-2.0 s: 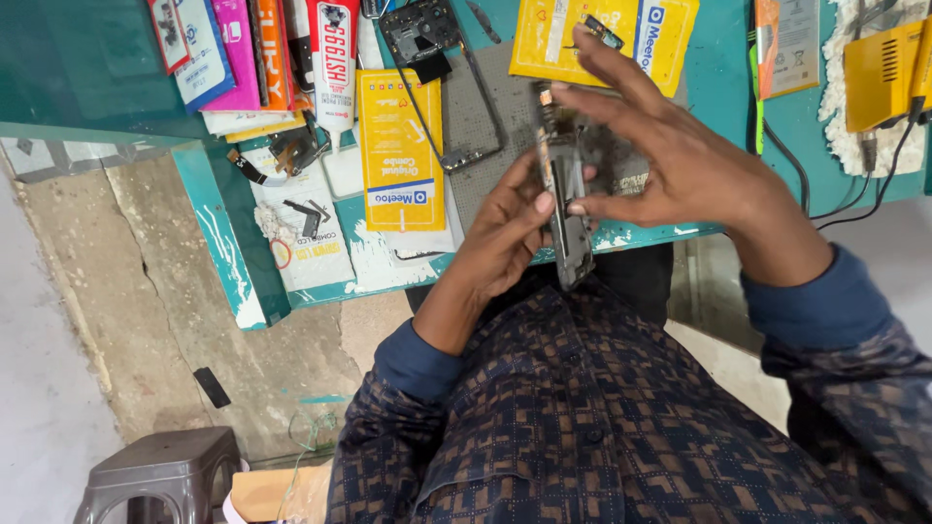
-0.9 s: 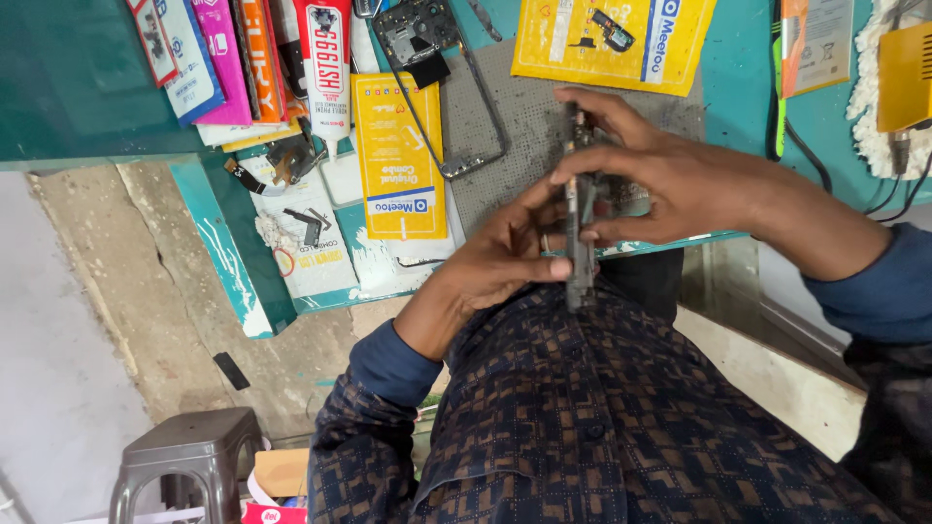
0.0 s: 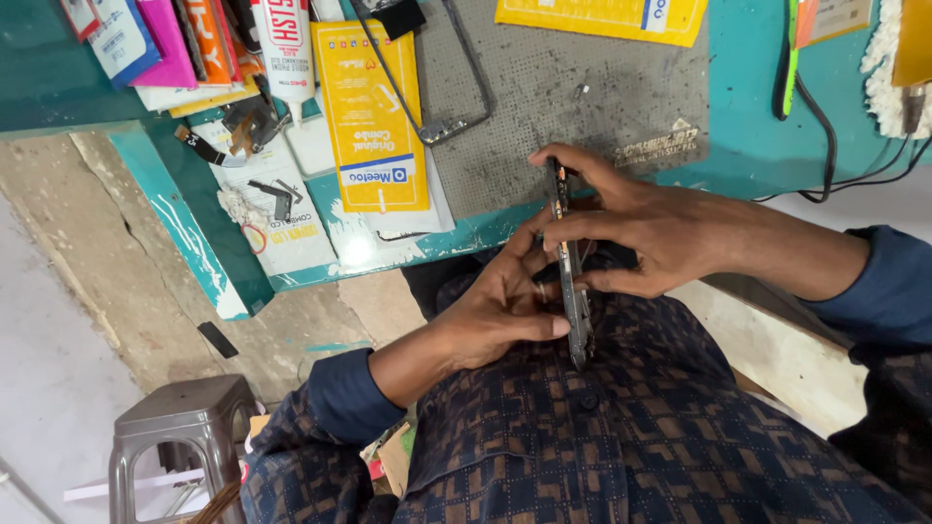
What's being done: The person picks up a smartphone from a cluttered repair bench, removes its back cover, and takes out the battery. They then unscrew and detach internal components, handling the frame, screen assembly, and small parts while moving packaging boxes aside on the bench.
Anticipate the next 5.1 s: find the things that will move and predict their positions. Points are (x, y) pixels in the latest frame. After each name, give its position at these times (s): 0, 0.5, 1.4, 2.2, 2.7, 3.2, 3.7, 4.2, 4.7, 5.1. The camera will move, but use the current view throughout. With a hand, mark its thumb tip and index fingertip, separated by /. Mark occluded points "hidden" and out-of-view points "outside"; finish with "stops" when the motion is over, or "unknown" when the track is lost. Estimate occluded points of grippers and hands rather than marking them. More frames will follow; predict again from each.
silver phone midframe: (568, 262) (570, 198) (508, 169) (552, 147) (550, 158) stops
phone motherboard: (561, 189) (594, 104) (565, 110) (581, 61) (564, 93) (570, 91) (562, 96) (558, 100) (553, 96) (548, 84)
left hand: (564, 326)/(560, 200) (556, 260)/(586, 154) (504, 231)/(529, 127) (548, 157)/(515, 109) (540, 135)/(497, 72) (536, 102)/(536, 70) (532, 107)/(533, 76) (529, 110)/(528, 79) (526, 109)/(525, 79) (518, 88)/(510, 54)
right hand: (592, 287)/(543, 240) (608, 207)/(559, 115) (573, 156)/(575, 92) (592, 57)/(597, 29) (573, 70)/(562, 51) (602, 104)/(606, 93) (591, 107)/(595, 107) (587, 105)/(592, 103) (586, 112)/(589, 112) (594, 112)/(600, 116)

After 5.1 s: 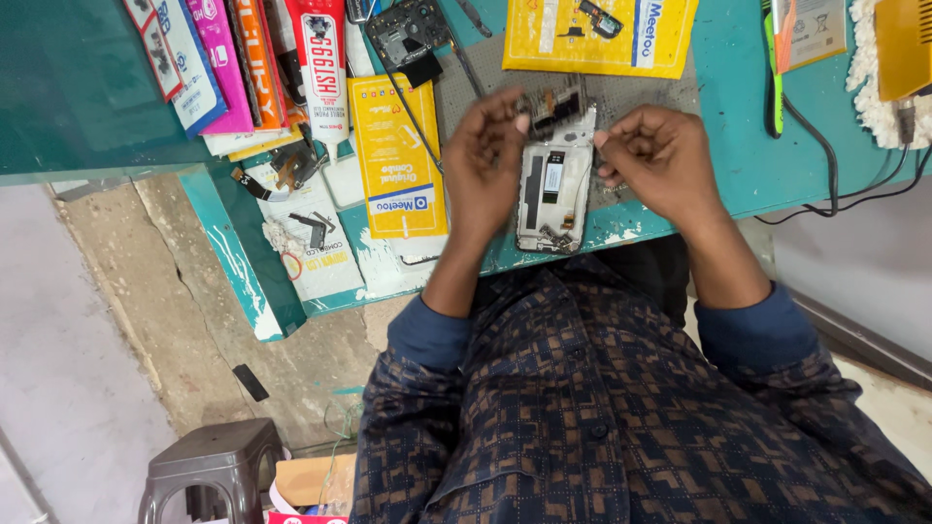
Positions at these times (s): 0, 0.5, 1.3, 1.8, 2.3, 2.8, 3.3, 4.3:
silver phone midframe: (555, 176) (555, 176) (555, 163) (559, 160) (566, 163) (560, 158) (547, 163) (520, 173)
phone motherboard: (550, 109) (545, 20) (537, 31) stops
left hand: (526, 119)/(517, 90) (516, 45)/(485, 2) (551, 234)/(530, 189) (548, 218)/(523, 171) (547, 171)/(561, 135) (546, 164)/(559, 125) (544, 186)/(548, 128) (505, 199)/(514, 139)
right hand: (600, 140)/(606, 143) (607, 150)/(616, 157) (581, 200)/(593, 165) (602, 189)/(607, 150) (630, 188)/(626, 155) (600, 241)/(604, 191) (586, 246)/(586, 221) (628, 208)/(635, 187)

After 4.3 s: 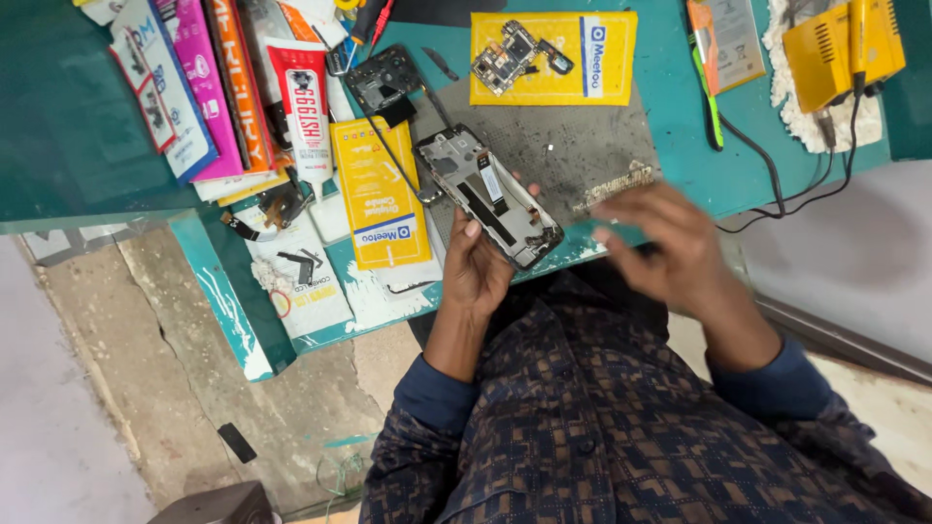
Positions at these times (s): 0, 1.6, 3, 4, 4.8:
silver phone midframe: (489, 196) (471, 227) (482, 198) (486, 180) (487, 198)
metal tweezers: hidden (605, 72) (631, 107) stops
thin metal pry blade: hidden hidden hidden (598, 175) (610, 236)
left hand: (478, 224)/(483, 169) (481, 265)/(462, 186) (497, 223)/(440, 165) (499, 186)/(401, 169) (505, 237)/(457, 143)
right hand: (595, 223)/(599, 203) (651, 116)/(648, 100) (746, 84)/(753, 84) (606, 175)/(612, 169) (614, 235)/(636, 235)

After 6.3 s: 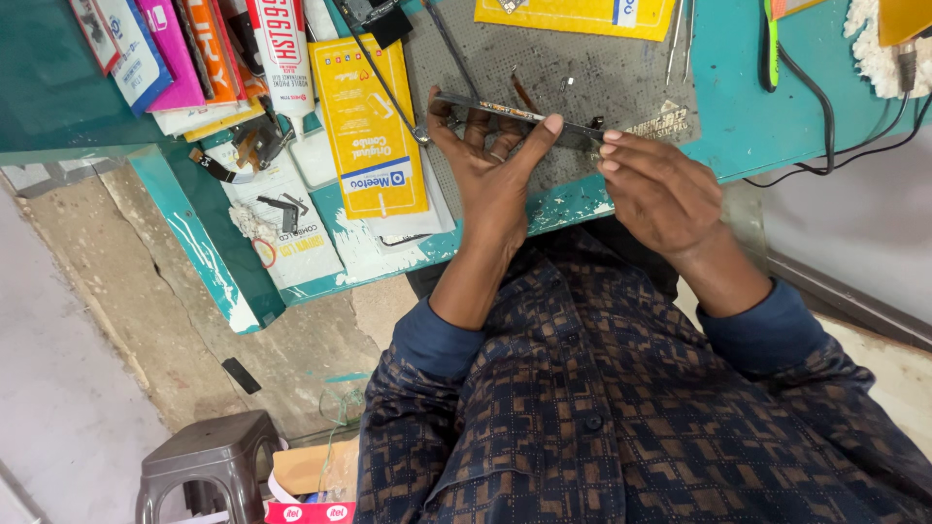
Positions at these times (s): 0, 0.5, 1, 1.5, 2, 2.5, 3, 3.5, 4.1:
silver phone midframe: (517, 118) (517, 114) (516, 117) (519, 125) (513, 128) (509, 123) (508, 114) (509, 98) (513, 101)
phone screen assembly: (513, 125) (513, 122) (516, 121) (519, 129) (513, 132) (507, 128) (507, 118) (506, 104) (510, 107)
thin metal pry blade: (597, 141) (595, 127) (681, 159) (642, 154) (633, 150) (606, 134) (608, 128) (605, 114) (604, 129)
left hand: (554, 129)/(442, 87) (556, 121)/(445, 81) (522, 116)/(459, 89) (528, 129)/(441, 91) (532, 134)/(418, 93) (545, 128)/(404, 92) (543, 127)/(408, 79) (565, 138)/(401, 86) (580, 143)/(434, 82)
right hand: (602, 160)/(609, 164) (605, 139)/(621, 141) (695, 163)/(715, 162) (651, 171)/(676, 178) (632, 166)/(655, 178) (624, 135)/(626, 125) (629, 134)/(629, 118) (622, 116)/(625, 106) (616, 134)/(621, 121)

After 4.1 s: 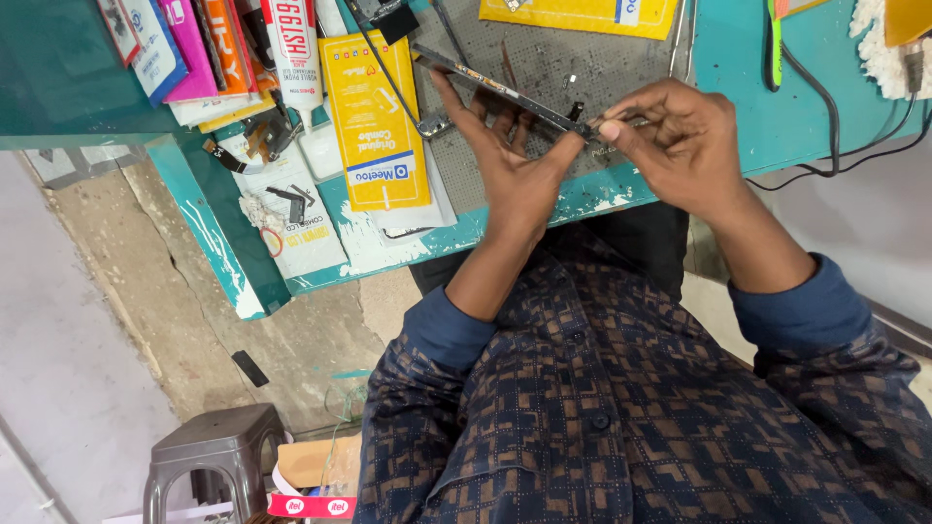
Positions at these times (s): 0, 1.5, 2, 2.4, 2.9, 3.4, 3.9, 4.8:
silver phone midframe: (510, 95) (538, 55) (529, 71) (541, 61) (543, 63) (550, 54) (545, 49) (538, 63)
phone screen assembly: (507, 100) (521, 72) (514, 83) (520, 70) (523, 72) (530, 65) (525, 63) (526, 73)
thin metal pry blade: (599, 124) (590, 124) (577, 114) (584, 93) (580, 93) (578, 73) (563, 74) (567, 62)
left hand: (575, 137)/(434, 76) (610, 107)/(477, 59) (604, 122)/(466, 64) (595, 129)/(473, 56) (598, 124)/(477, 51) (602, 124)/(487, 44) (609, 120)/(485, 47) (584, 134)/(477, 36)
right hand: (611, 128)/(616, 116) (599, 123)/(608, 119) (583, 113)/(596, 120) (600, 97)/(607, 99) (597, 98)/(604, 97) (598, 75)/(605, 64) (571, 84)/(585, 78) (579, 72)/(589, 51)

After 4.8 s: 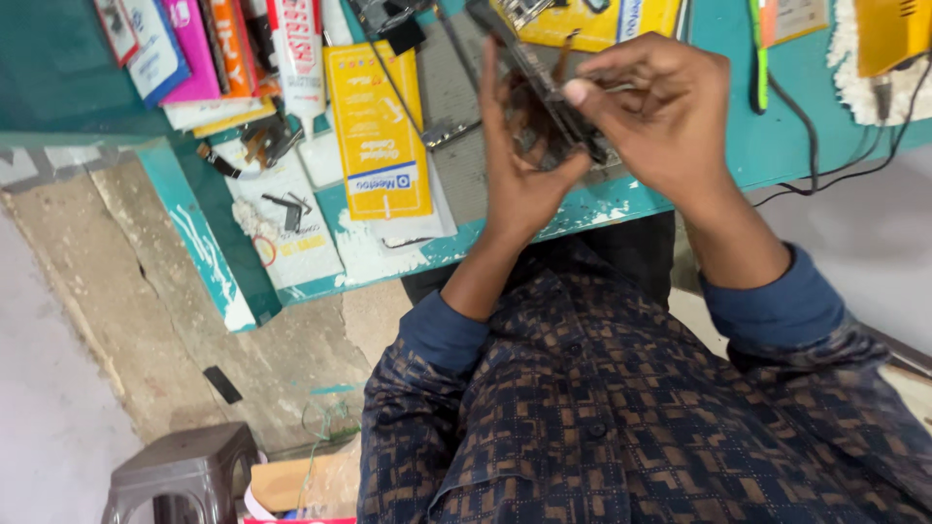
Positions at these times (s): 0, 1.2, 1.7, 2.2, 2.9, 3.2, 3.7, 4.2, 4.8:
silver phone midframe: (545, 82) (553, 83) (575, 61) (512, 74) (568, 57) (582, 51) (593, 46) (600, 56) (593, 66)
phone screen assembly: (532, 90) (542, 97) (519, 96) (474, 83) (501, 80) (506, 76) (517, 56) (509, 62) (515, 77)
thin metal pry blade: (574, 82) (704, 58) stops
left hand: (584, 150)/(487, 54) (573, 175)/(515, 52) (541, 156)/(508, 73) (526, 115)/(508, 46) (554, 111)/(517, 76) (552, 111)/(523, 76) (553, 103)/(557, 83) (530, 55)/(507, 37) (517, 62)/(504, 46)
right hand: (585, 91)/(594, 72) (586, 185)/(557, 81) (605, 143)/(586, 96) (581, 173)/(569, 26) (570, 139)/(566, 57) (592, 119)/(576, 80) (598, 107)/(635, 6) (603, 110)/(619, 44) (603, 130)/(624, 73)

